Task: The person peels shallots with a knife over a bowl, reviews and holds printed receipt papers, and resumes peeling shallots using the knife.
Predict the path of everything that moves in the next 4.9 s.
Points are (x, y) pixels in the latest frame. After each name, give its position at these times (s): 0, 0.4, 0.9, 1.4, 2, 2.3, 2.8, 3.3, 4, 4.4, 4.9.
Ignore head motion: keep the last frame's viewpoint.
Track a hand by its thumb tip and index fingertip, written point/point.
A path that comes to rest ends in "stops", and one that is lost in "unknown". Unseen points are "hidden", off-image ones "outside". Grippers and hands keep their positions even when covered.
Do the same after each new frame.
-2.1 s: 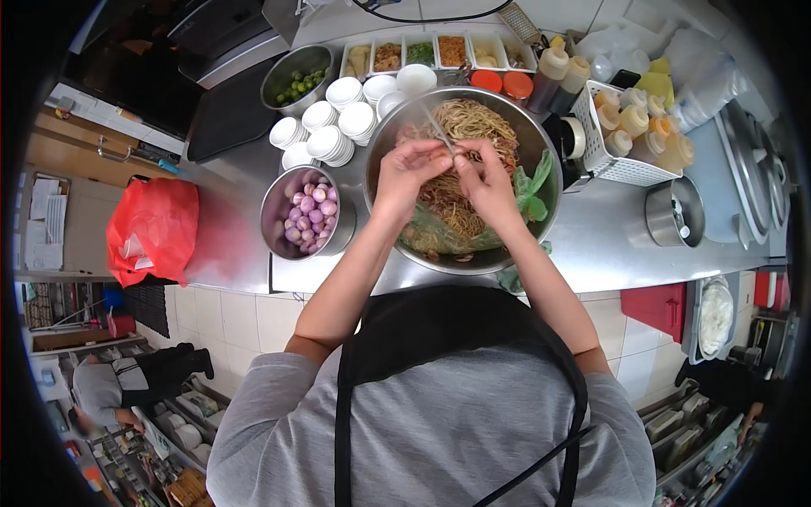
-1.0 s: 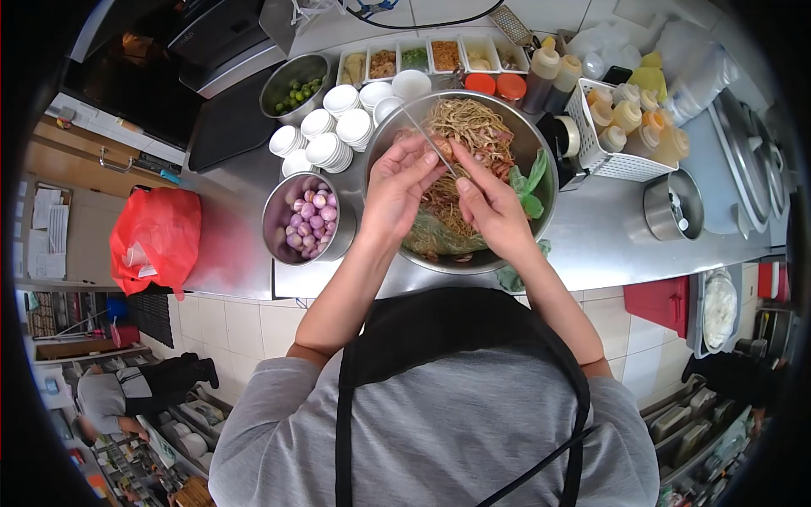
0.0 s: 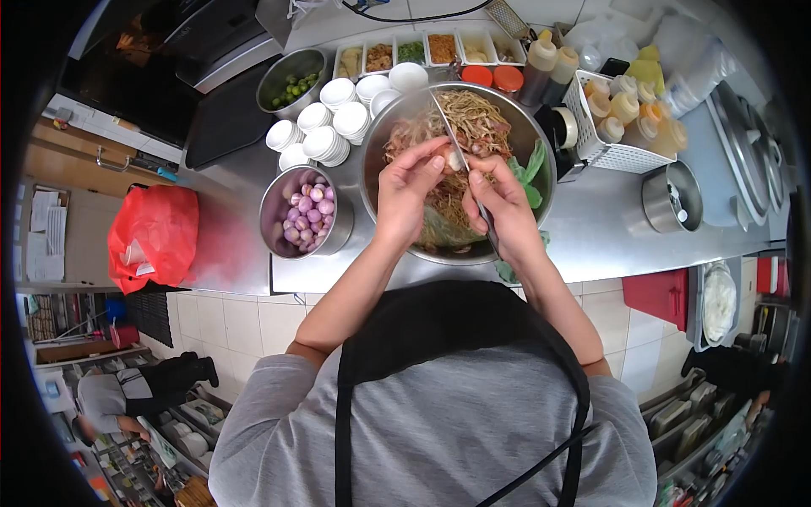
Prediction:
small kitchen knife: (465, 167) (475, 167) (506, 173) (443, 221) (459, 133) (477, 161) (487, 192) (508, 164) (458, 217) (461, 218) (466, 210)
purple shallot: (452, 160) (457, 155) (449, 179) (348, 154) (366, 167) (374, 173) (386, 181) (419, 180) (445, 202) stops
green plastic bag: (476, 221) (476, 221) (476, 221) (477, 212) (463, 174) (460, 179) (466, 204) (480, 203) stops
left hand: (441, 159)/(441, 138) (462, 164)/(455, 134) (444, 184)/(451, 156) (337, 157)/(344, 136) (425, 205)/(452, 185) (425, 201)/(445, 180) (388, 173)/(392, 164) (418, 174)/(428, 163) (436, 207)/(445, 183) stops
right hand: (475, 176)/(464, 170) (482, 175)/(473, 171) (515, 176)/(502, 171) (463, 231)/(455, 219) (465, 145)/(468, 134) (492, 172)/(487, 157) (487, 215)/(485, 192) (514, 176)/(516, 152) (472, 235)/(465, 194) (473, 233)/(463, 195) (476, 229)/(465, 196)

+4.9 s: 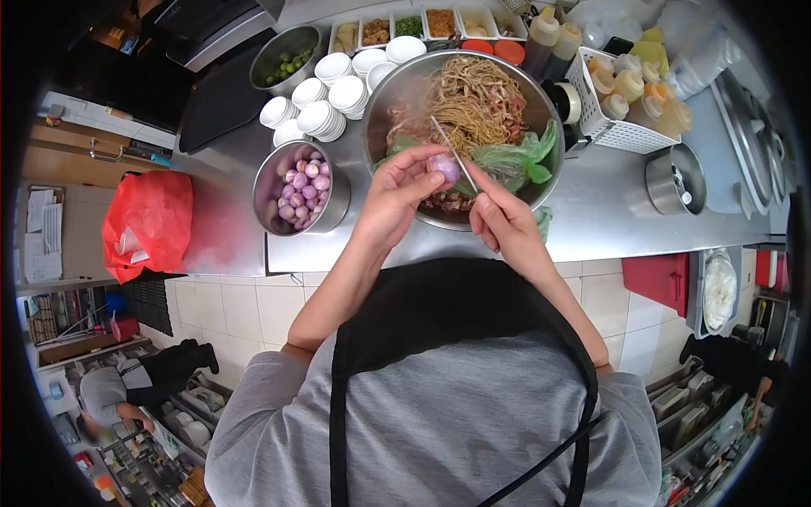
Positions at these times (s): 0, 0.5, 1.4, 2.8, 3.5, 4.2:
small kitchen knife: (469, 179) (470, 179) (463, 186) (458, 195) (482, 190) (484, 191)
purple shallot: (444, 169) (438, 168) (444, 173) (441, 178) (335, 160) hidden
left hand: (437, 174)/(442, 149) (435, 170)/(443, 148) (440, 173)/(447, 149) (430, 179)/(435, 165) (326, 165)/(329, 149) (419, 155)/(425, 136)
right hand: (479, 199)/(468, 165) (479, 199)/(469, 162) (475, 200)/(465, 164) (471, 207)/(462, 173) (492, 207)/(482, 182) (496, 207)/(485, 180)

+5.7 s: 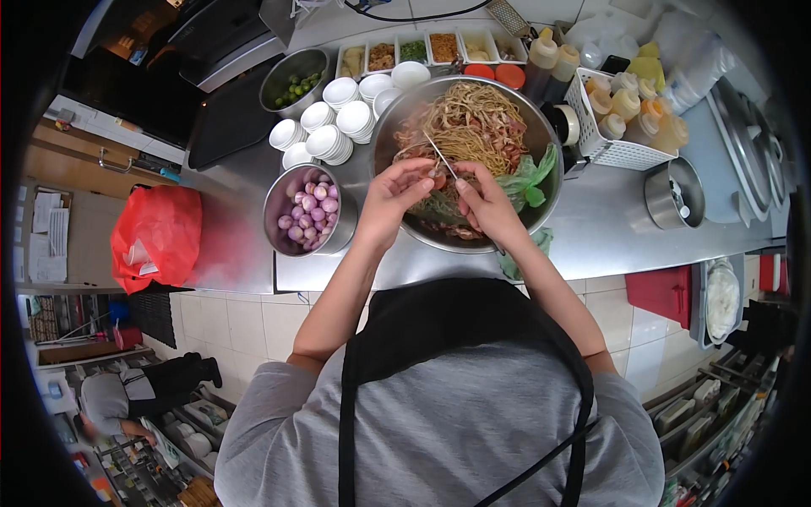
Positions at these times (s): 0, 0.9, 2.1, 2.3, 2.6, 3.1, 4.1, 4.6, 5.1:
small kitchen knife: (455, 177) (452, 201) (476, 207) (494, 202) (486, 219) (465, 209) (476, 218) (469, 215) (467, 214)
reddish shallot: (438, 180) (440, 189) (454, 190) (448, 193) (428, 190) (439, 204) (446, 206) stops
left hand: (432, 185)/(433, 168) (429, 190)/(433, 176) (446, 194)/(444, 171) (437, 192)/(446, 176) (416, 189)/(427, 171) (432, 208)/(439, 185) (438, 211)/(446, 186) (440, 211)/(448, 185) (432, 206)/(444, 184)
right hand: (459, 182)/(454, 170) (466, 223)/(458, 186) (483, 210)/(466, 190) (500, 204)/(486, 182) (496, 227)/(489, 204) (472, 225)/(458, 192) (480, 227)/(462, 196) stops

